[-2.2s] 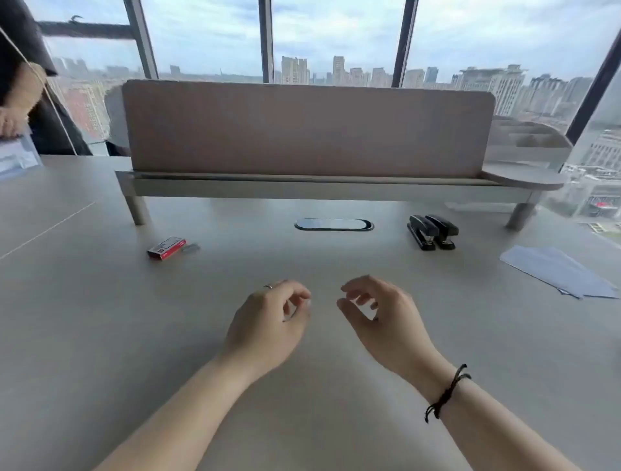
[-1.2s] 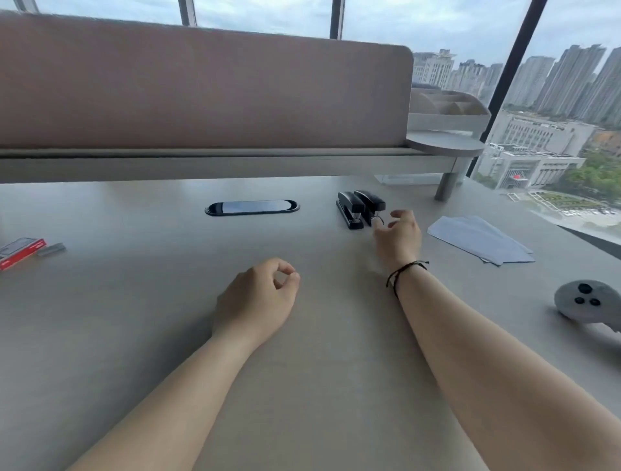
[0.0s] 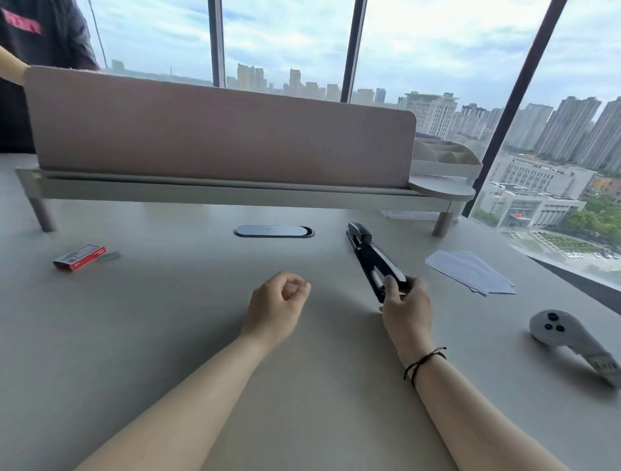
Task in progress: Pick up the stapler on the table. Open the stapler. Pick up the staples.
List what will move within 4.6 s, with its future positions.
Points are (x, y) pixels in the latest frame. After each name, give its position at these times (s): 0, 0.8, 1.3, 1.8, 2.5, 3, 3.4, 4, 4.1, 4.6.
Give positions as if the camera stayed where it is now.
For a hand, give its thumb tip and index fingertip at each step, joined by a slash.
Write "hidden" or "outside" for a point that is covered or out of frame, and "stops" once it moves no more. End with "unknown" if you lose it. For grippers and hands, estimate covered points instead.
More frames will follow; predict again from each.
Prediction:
black stapler: (382, 273) (252, 469) outside (270, 461) outside outside outside stops
left hand: (306, 285)/(305, 288) outside outside outside outside outside (74, 469)/(89, 436) (60, 311)/(65, 326) (46, 304)/(55, 317) (45, 302)/(50, 306)
right hand: (389, 278)/(392, 283) outside outside outside outside outside (229, 449)/(237, 434) (110, 294)/(126, 282) (103, 283)/(124, 268) (104, 257)/(112, 251)

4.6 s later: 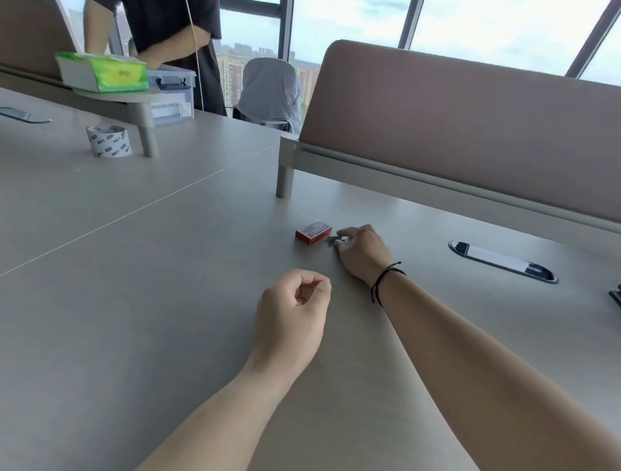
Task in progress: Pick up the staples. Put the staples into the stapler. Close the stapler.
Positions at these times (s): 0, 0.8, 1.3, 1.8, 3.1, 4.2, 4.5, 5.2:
silver strip of staples: (336, 239) (389, 323) outside outside outside outside outside hidden
left hand: (323, 282)/(329, 288) (355, 306)/(360, 311) outside outside outside outside outside outside
right hand: (337, 239)/(337, 233) (402, 329)/(393, 329) outside outside outside outside outside outside

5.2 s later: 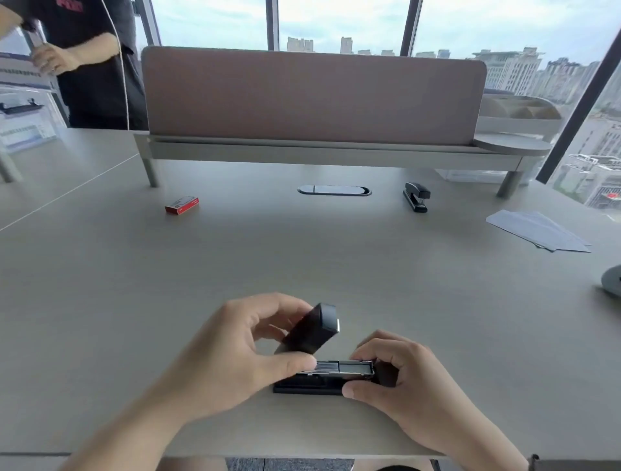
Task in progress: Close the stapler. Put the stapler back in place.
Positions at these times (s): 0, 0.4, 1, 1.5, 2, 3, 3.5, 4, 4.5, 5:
black stapler: (318, 359) (331, 366) (329, 368) (329, 367) (333, 362) (335, 363) (340, 356) (378, 278) (394, 226) (403, 203)
left hand: (312, 366)/(320, 314) (334, 383)/(341, 349) (335, 384)/(339, 355) (334, 384)/(340, 356) (319, 370)/(329, 333) (325, 356)/(336, 339) (323, 393)/(338, 330) (371, 298)/(378, 254) (392, 238)/(393, 209) (404, 211)/(402, 187)
right hand: (342, 390)/(351, 384) (347, 391)/(355, 357) (359, 370)/(358, 357) (355, 379)/(359, 355) (360, 413)/(371, 382) (351, 374)/(361, 377) (354, 411)/(350, 378) (395, 305)/(389, 293) (408, 241)/(406, 236) (415, 213)/(423, 206)

